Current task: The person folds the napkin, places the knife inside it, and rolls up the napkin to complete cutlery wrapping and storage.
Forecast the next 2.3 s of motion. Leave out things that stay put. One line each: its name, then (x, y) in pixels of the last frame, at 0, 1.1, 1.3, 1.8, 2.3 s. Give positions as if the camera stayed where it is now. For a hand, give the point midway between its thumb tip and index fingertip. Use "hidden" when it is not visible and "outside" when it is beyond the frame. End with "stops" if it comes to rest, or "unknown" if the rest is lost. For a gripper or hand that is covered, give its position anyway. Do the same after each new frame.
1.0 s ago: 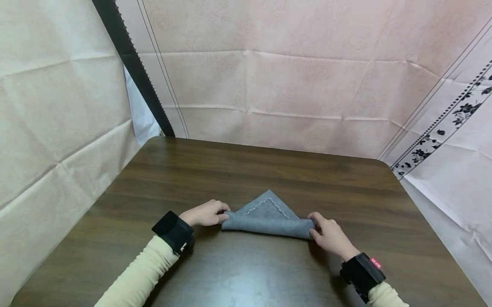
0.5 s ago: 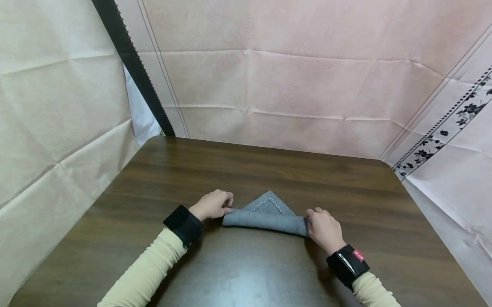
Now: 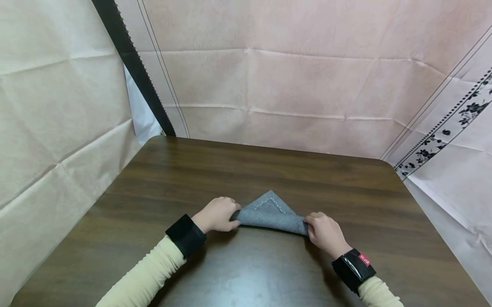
gray cloth napkin: (269, 217) (270, 225) (270, 229) (269, 223) hidden

